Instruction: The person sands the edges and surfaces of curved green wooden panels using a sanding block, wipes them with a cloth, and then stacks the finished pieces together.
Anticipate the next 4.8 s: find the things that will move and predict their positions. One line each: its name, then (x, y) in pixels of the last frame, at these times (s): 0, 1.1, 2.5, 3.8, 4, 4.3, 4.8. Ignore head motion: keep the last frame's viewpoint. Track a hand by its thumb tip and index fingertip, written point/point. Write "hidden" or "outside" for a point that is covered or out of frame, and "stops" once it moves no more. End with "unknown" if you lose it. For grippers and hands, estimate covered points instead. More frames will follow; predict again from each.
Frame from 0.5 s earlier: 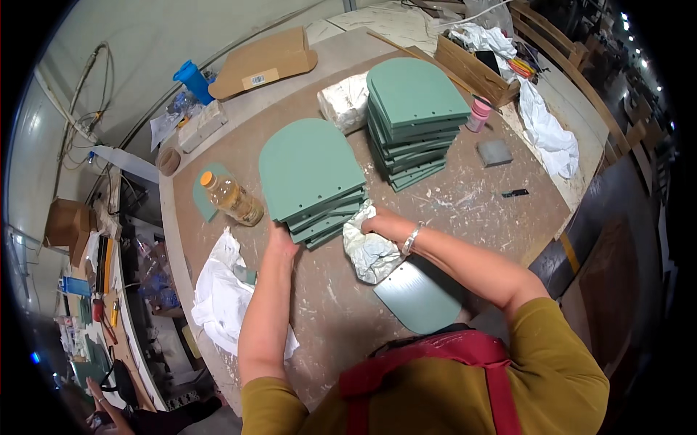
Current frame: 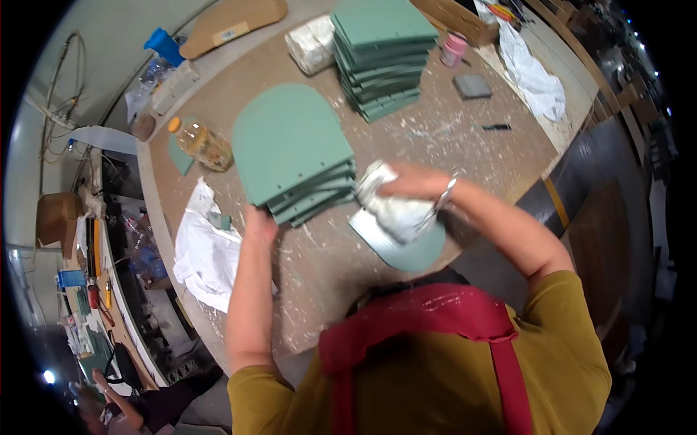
stack of curved green panels: (296, 159) (296, 159) (296, 159) (318, 171) (337, 185) (364, 218) outside
curved green wooden panel: (405, 243) (393, 221) (319, 108) (314, 134) (335, 153) (371, 198) outside
crumpled white wiping cloth: (394, 209) (449, 250) (417, 167) (407, 190) (427, 204) (455, 227) hidden
left hand: (258, 181)/(270, 174) (365, 245)/(362, 229) (214, 160)/(227, 148) (272, 172)/(301, 167) (290, 189)/(323, 183) (320, 221)/(351, 211) outside
right hand: (378, 192)/(369, 189) (434, 235)/(427, 216) (389, 117)/(381, 128) (359, 158)/(355, 153) (384, 162)/(380, 158) (420, 177)/(414, 173) (443, 115)/(438, 111)

